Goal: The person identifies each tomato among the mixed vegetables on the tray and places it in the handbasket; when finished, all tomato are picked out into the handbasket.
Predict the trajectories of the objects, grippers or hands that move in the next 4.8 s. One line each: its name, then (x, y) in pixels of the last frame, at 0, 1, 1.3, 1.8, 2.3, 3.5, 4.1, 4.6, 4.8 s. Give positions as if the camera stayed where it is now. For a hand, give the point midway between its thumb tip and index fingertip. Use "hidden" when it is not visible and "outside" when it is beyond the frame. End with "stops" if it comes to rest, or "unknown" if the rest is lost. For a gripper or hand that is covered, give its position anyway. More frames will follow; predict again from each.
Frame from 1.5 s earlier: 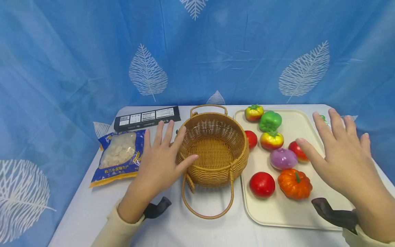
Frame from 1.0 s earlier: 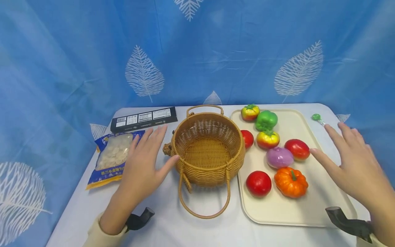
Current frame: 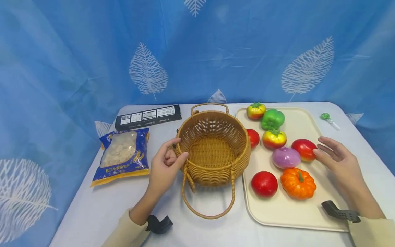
red tomato: (304, 150) (302, 149) (305, 148) (312, 143) (312, 136) (244, 136) (231, 144) (229, 144) (207, 143)
right hand: (321, 144) (309, 147) (311, 146) (320, 143) (322, 135) (250, 137) (236, 146) (232, 149) (231, 153)

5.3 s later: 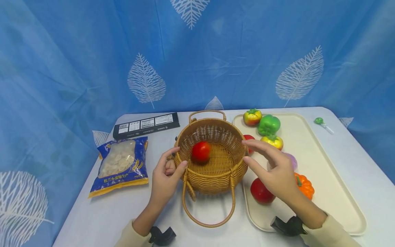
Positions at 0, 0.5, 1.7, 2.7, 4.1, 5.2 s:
red tomato with yellow top: (262, 191) (262, 191) (262, 190) (262, 186) (261, 168) (240, 146)
right hand: (248, 153) (274, 168) (260, 184) (263, 180) (268, 165) (246, 144)

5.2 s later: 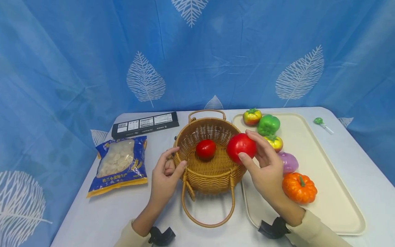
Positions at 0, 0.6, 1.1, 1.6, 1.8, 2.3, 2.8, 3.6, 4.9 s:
red tomato with yellow top: (241, 148) (239, 148) (228, 150) stops
red tomato with yellow top: (273, 143) (273, 143) (273, 143) (273, 143) (273, 143) (273, 143) (273, 143) (275, 144) (285, 135)
right hand: (246, 145) (243, 144) (237, 149) (243, 145) (250, 140) (278, 135) (287, 136) (279, 142) (292, 134)

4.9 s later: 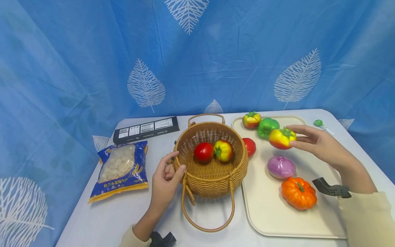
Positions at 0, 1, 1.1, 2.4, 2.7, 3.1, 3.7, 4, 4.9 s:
red tomato with yellow top: (282, 138) (268, 135) (268, 132) (235, 149) (232, 150) (190, 165) stops
right hand: (291, 136) (279, 133) (278, 132) (244, 150) (241, 152) (244, 148) (269, 130) (269, 128) (254, 141)

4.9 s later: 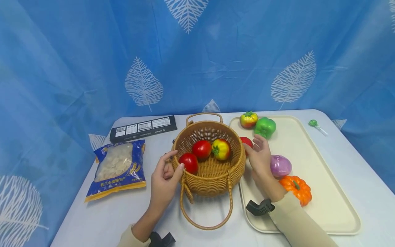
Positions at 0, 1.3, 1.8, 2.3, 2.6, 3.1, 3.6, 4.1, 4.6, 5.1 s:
red tomato with yellow top: (246, 145) (251, 138) (254, 130) (241, 132) (230, 138) (215, 169) stops
right hand: (252, 140) (257, 134) (260, 126) (247, 130) (235, 137) (227, 142) (239, 143) (252, 128) (250, 112) (248, 114)

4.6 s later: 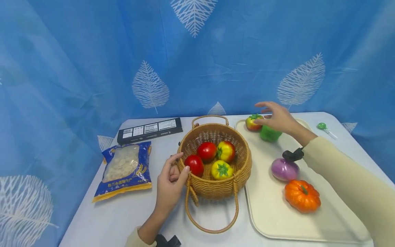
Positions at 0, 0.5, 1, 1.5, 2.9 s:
right hand: (256, 114) (254, 117) (255, 120) (254, 120) (248, 118)

